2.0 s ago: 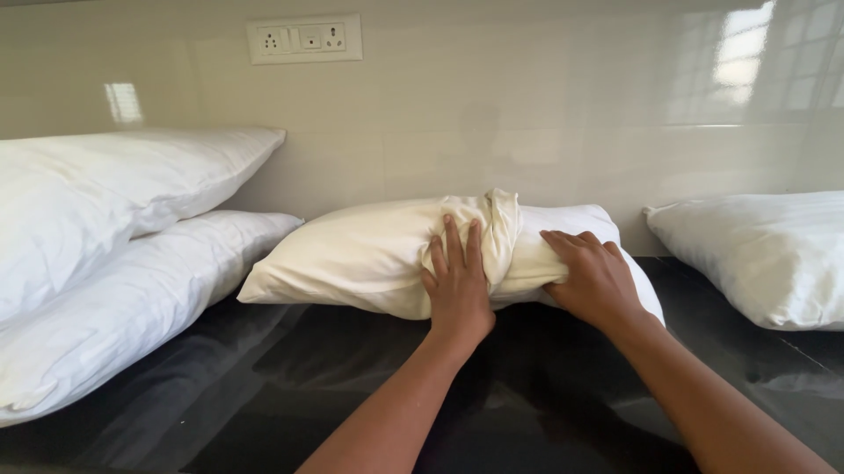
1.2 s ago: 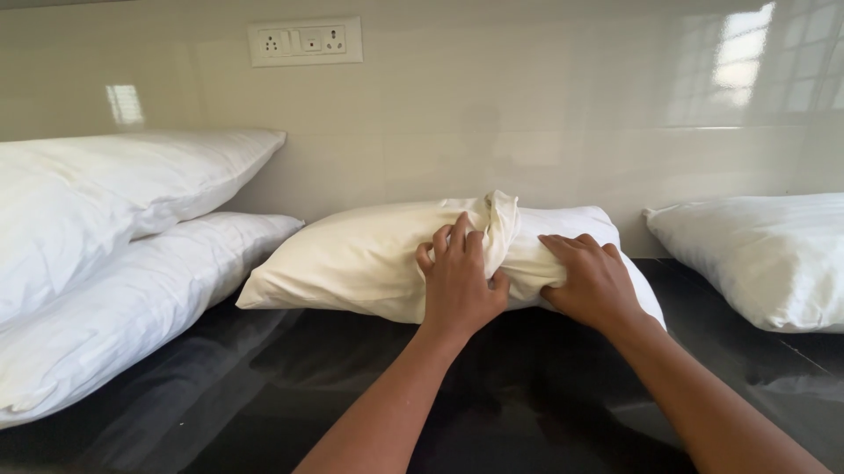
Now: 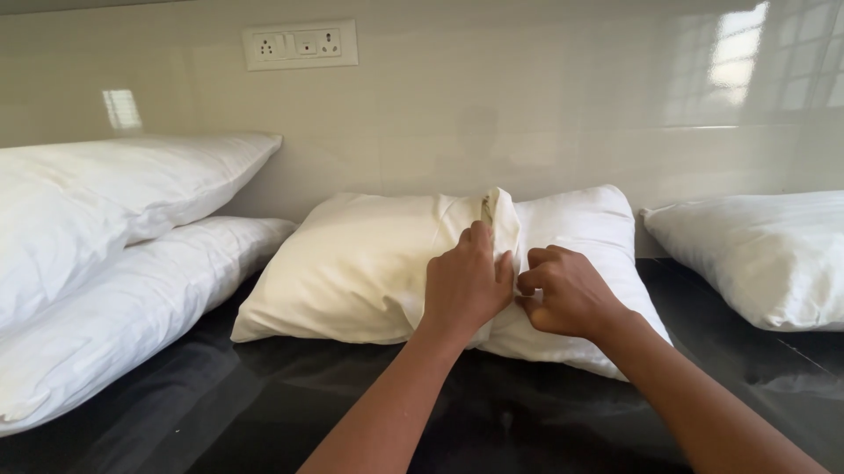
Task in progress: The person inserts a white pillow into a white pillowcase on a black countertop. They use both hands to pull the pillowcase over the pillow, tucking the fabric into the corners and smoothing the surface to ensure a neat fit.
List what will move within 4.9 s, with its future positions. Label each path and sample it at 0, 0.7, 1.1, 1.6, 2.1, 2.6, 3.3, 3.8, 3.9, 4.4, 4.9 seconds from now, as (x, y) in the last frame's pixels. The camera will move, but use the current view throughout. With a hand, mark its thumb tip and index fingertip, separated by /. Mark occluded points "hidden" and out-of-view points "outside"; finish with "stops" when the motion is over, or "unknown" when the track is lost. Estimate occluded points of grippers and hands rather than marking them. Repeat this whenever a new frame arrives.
white pillow: (527, 279) (529, 290) (528, 294) (535, 299) (539, 302) (538, 311) (548, 317) (545, 316) stops
off-white pillowcase: (385, 270) (384, 272) (385, 273) (385, 275) (384, 275) (380, 280) (386, 275) (375, 279) (374, 279) (374, 283) (367, 282)
left hand: (507, 258)/(484, 245) (488, 301)/(477, 299) (489, 306)/(473, 305) (503, 248)/(488, 238) (485, 259)/(482, 269) (491, 262)/(486, 271) (548, 208)/(523, 188) (526, 204)/(510, 189) (507, 194)/(500, 181) (496, 197)/(489, 185) (494, 200)/(486, 195)
right hand: (528, 298)/(523, 297) (521, 277)/(523, 243) (533, 267)/(530, 269) (542, 278)/(529, 271) (537, 246)/(542, 243) (525, 246)/(573, 237) (540, 247)/(567, 239) stops

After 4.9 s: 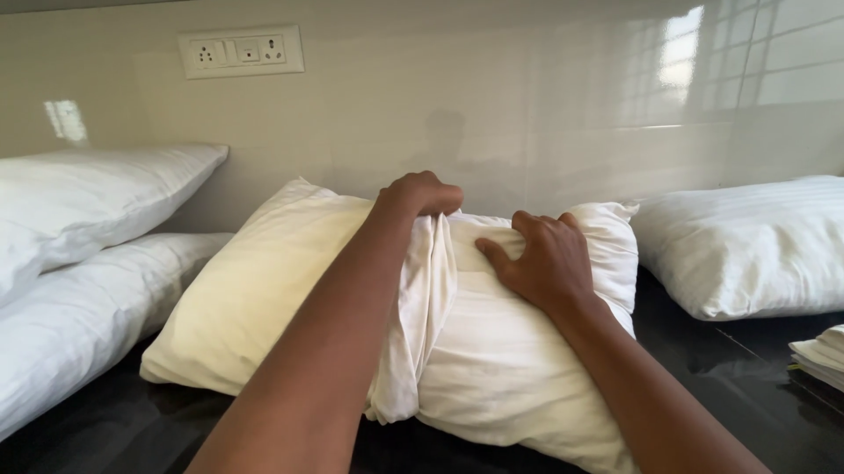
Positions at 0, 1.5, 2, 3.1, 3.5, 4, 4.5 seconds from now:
white pillow: (491, 327) (489, 326) (494, 327) (483, 320) (473, 308) (470, 299) (467, 271)
off-white pillowcase: (311, 298) (310, 301) (310, 301) (309, 302) (310, 298) (312, 293) (319, 281)
left hand: (440, 206)/(433, 201) (416, 236)/(416, 229) (404, 262)/(406, 253) (406, 258)/(404, 240) (425, 292)/(413, 226) (410, 293)/(424, 233) (447, 304)/(408, 236)
right hand: (481, 247)/(516, 241) (488, 243)/(525, 244) (493, 245)/(530, 247) (485, 263)/(493, 247) (452, 297)/(471, 267) (465, 356)/(462, 244) (478, 294)/(486, 239)

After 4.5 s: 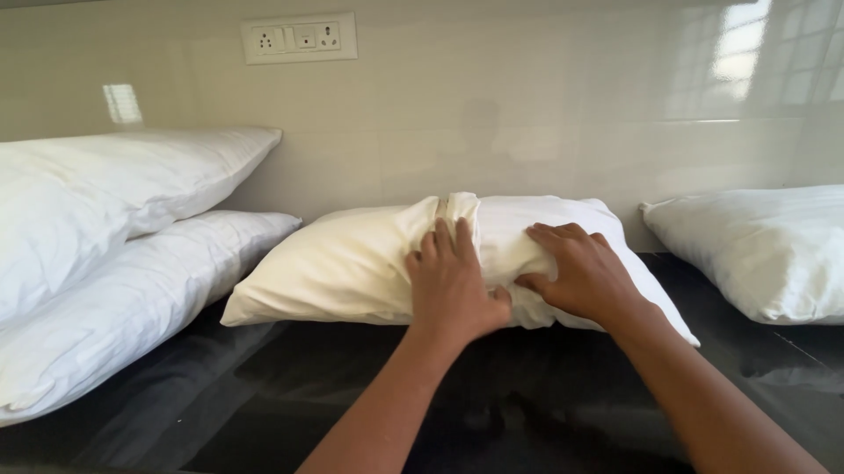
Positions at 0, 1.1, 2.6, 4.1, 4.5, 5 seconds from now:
left hand: (491, 292)/(455, 224) (496, 301)/(442, 228) (446, 275)/(430, 229) (453, 257)/(432, 235) (449, 248)/(438, 221) (440, 260)/(433, 242)
right hand: (522, 284)/(532, 230) (523, 286)/(528, 222) (524, 286)/(531, 222) (533, 287)/(533, 226) (537, 291)/(531, 230) (492, 306)/(493, 233)

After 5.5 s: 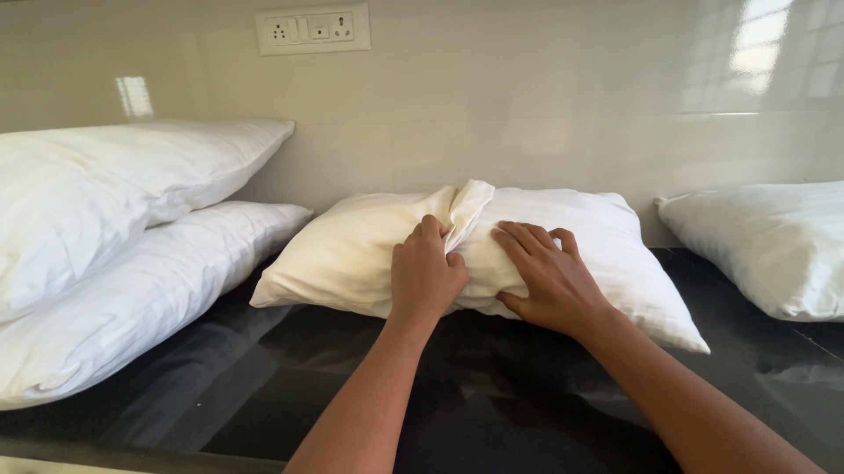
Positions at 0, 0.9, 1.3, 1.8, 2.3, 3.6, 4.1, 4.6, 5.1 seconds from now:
left hand: (449, 254)/(441, 235) (449, 254)/(441, 234) (452, 254)/(448, 218) (423, 246)/(416, 219) (422, 255)/(425, 219) (445, 249)/(440, 247) (453, 275)/(447, 269) (485, 231)/(460, 211) (463, 224)/(460, 225)
right hand: (502, 301)/(498, 232) (507, 298)/(497, 235) (507, 300)/(497, 250) (504, 300)/(500, 256) (505, 300)/(500, 255) (502, 281)/(504, 267) (508, 262)/(507, 261) (515, 277)/(510, 272) (518, 276)/(517, 278)

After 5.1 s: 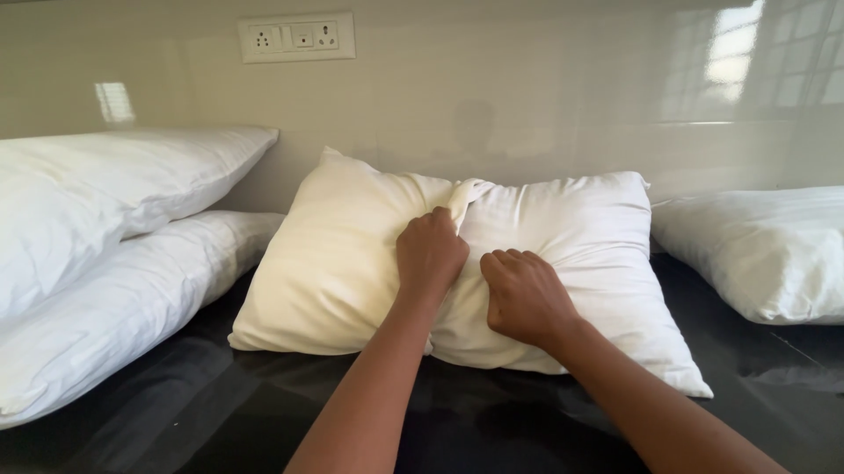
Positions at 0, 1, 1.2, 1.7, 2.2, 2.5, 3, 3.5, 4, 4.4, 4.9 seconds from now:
white pillow: (517, 276) (519, 289) (525, 288) (526, 289) (524, 291) (519, 293) stops
off-white pillowcase: (355, 261) (357, 257) (362, 252) (355, 248) (353, 253) (342, 255) (339, 256) (332, 259) stops
left hand: (448, 233)/(445, 234) (469, 264)/(446, 275) (468, 252)/(448, 267) (500, 200)/(481, 167) (497, 183)/(479, 176) (462, 164)/(462, 168) (478, 175)/(470, 169) (449, 174)/(445, 166) (447, 175)/(450, 168) (430, 186)/(459, 178) (431, 199)/(464, 185)
right hand: (504, 286)/(503, 288) (488, 223)/(529, 214) (491, 222)/(522, 224) (501, 229)/(518, 234) (495, 223)/(522, 233) (494, 220)/(523, 234) (495, 220)/(524, 230) (499, 219)/(528, 229) stops

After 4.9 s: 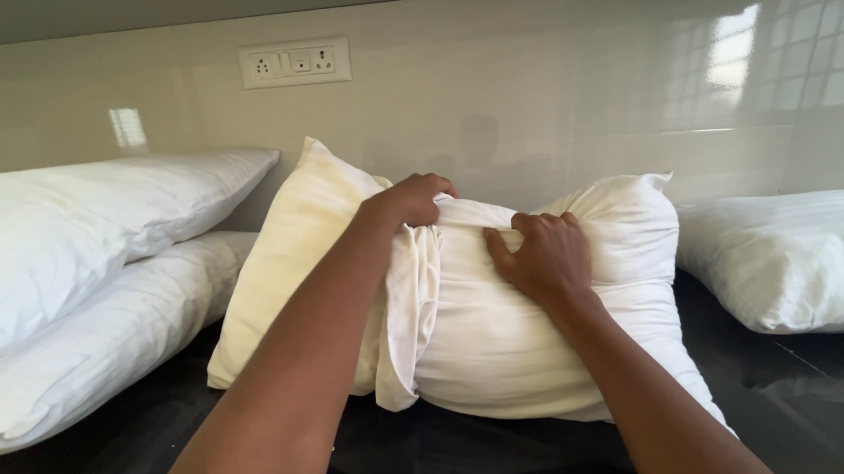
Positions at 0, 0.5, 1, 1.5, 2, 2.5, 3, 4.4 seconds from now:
white pillow: (509, 309) (510, 308) (514, 306) (514, 306) (512, 306) (509, 303) (503, 302) (504, 292)
left hand: (421, 215)/(455, 199) (419, 226)/(453, 195) (437, 231)/(441, 195) (412, 266)/(443, 215) (413, 273)/(437, 234) (401, 281)/(438, 244) (395, 287)/(427, 249) (395, 273)/(396, 229)
right hand: (490, 236)/(516, 238) (491, 235)/(517, 241) (492, 234)/(521, 244) (494, 234)/(522, 241) (496, 234)/(523, 237) (503, 231)/(525, 233) (516, 233)/(524, 235) (451, 333)/(464, 248)

